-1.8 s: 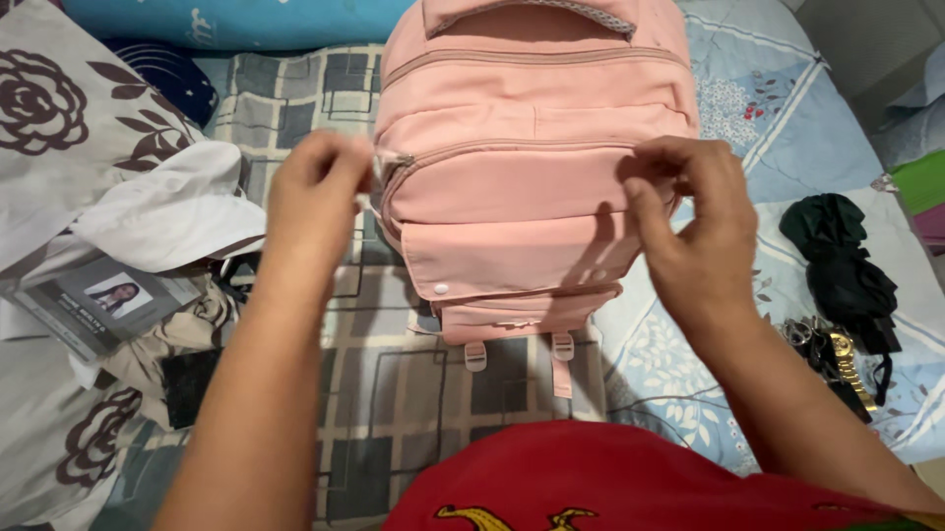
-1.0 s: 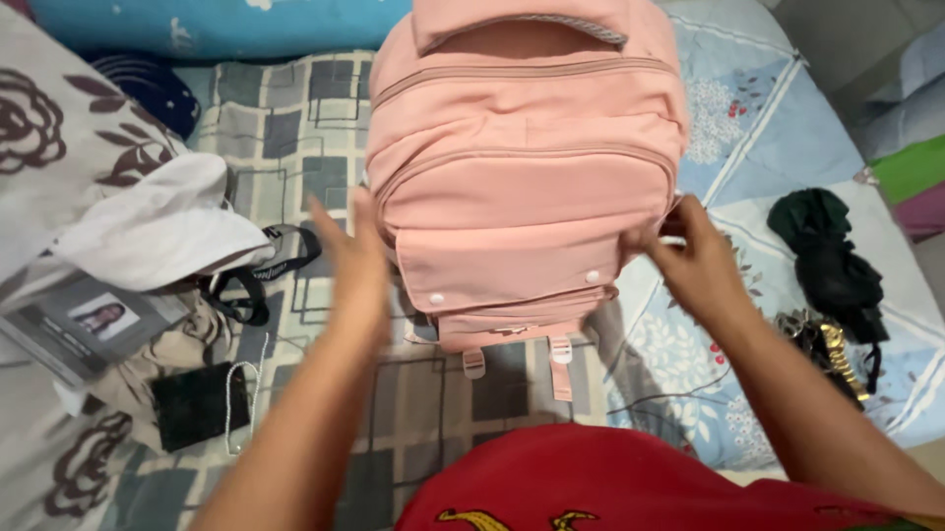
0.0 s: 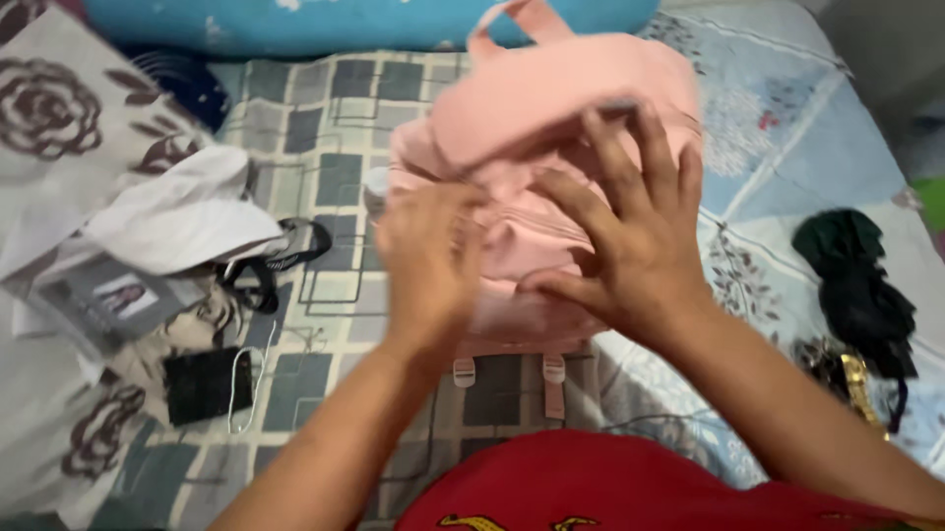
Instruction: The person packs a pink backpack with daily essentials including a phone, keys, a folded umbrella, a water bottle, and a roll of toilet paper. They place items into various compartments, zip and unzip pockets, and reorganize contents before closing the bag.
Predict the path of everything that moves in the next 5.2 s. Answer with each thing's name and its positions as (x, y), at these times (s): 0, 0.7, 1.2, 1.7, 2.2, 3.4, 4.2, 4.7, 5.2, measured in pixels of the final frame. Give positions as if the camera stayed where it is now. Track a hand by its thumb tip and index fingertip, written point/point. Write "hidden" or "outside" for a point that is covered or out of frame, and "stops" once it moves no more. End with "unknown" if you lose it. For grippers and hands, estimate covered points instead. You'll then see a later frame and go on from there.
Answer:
pink backpack: (543, 192) (551, 178) (553, 178) (546, 179) (547, 174) (557, 178) (555, 185) (553, 197) (533, 192)
left hand: (477, 225)/(477, 196) (421, 184)/(411, 174) (414, 186)/(407, 176) (399, 178)/(396, 165) (459, 84)/(448, 90) (476, 180)/(478, 161) (605, 193)/(590, 182) (565, 341)/(567, 333) (543, 408)/(559, 375)
right hand: (546, 261)/(581, 166) (715, 175)/(704, 165) (705, 209)/(688, 195) (706, 212)/(680, 211) (632, 153)/(657, 106) (768, 113)/(772, 112) (752, 126)/(743, 133) (660, 212)/(664, 207) (690, 27)/(669, 24)

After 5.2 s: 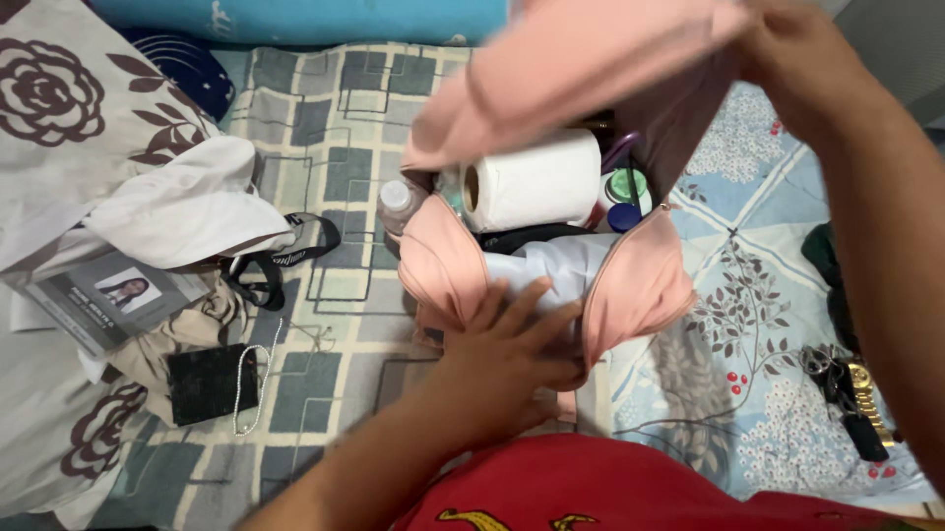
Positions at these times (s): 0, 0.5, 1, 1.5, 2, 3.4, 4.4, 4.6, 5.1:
pink backpack: (554, 192) (561, 206) (562, 223) (567, 195) (562, 203) (556, 205) (557, 201) (558, 207) (548, 211)
white toilet paper roll: (532, 180) (532, 180) (532, 180) (532, 180) (532, 180) (566, 163) (815, 129) (881, 256) (862, 310)
left hand: (560, 415)/(577, 382) (457, 130)/(455, 111) (447, 112)/(437, 134) (499, 211)/(494, 195) (493, 352)/(514, 318) (524, 163)/(529, 170) (635, 232)/(603, 167) (605, 276)/(584, 218) (574, 305)/(579, 258)
right hand: (725, 23)/(701, 19) (600, 121)/(606, 132) (656, 154)/(660, 156) (711, 174)/(669, 191) (619, 376)/(607, 342) (707, 160)/(589, 143) (844, 147)/(820, 126) (890, 247)/(916, 242) (842, 323)/(895, 302)

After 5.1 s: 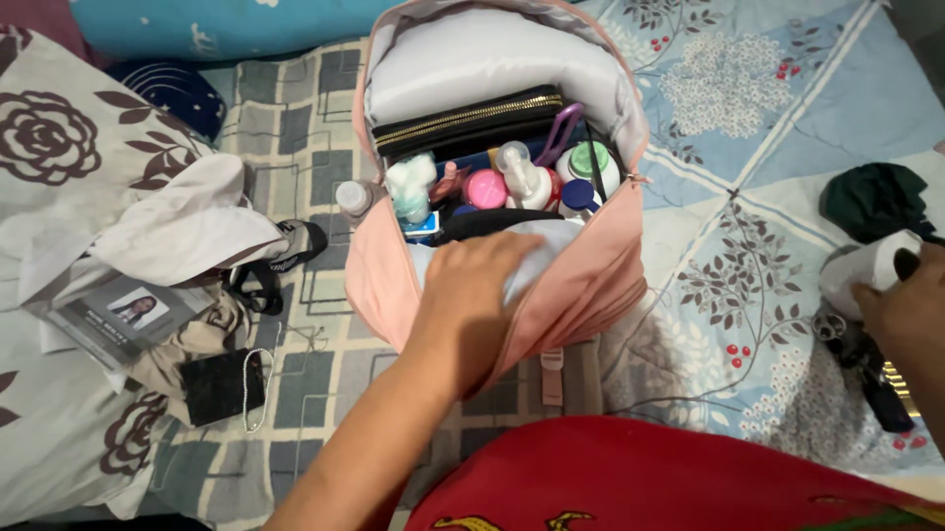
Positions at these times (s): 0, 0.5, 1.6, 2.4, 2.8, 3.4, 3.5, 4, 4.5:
pink backpack: (499, 192) (487, 198) stops
white toilet paper roll: (874, 274) (865, 303) stops
black oval pouch: (499, 223) (499, 223) (516, 229) (491, 157) (483, 119) (801, 261) (788, 279) (779, 290) (771, 297)
left hand: (534, 289)/(537, 239) (533, 328)/(542, 270) (447, 219)/(448, 193) (484, 198)/(494, 149) (497, 184)/(495, 144) (544, 284)/(532, 246) (538, 285)/(528, 247) (524, 287)/(524, 244) (517, 299)/(529, 251)
right hand: (854, 289)/(913, 263) (612, 234)/(607, 210) (600, 176)/(588, 206) (685, 88)/(638, 66) (569, 189)/(560, 147) (819, 289)/(804, 275) (813, 301)/(794, 293) (780, 316)/(815, 296) (705, 195)/(705, 180)

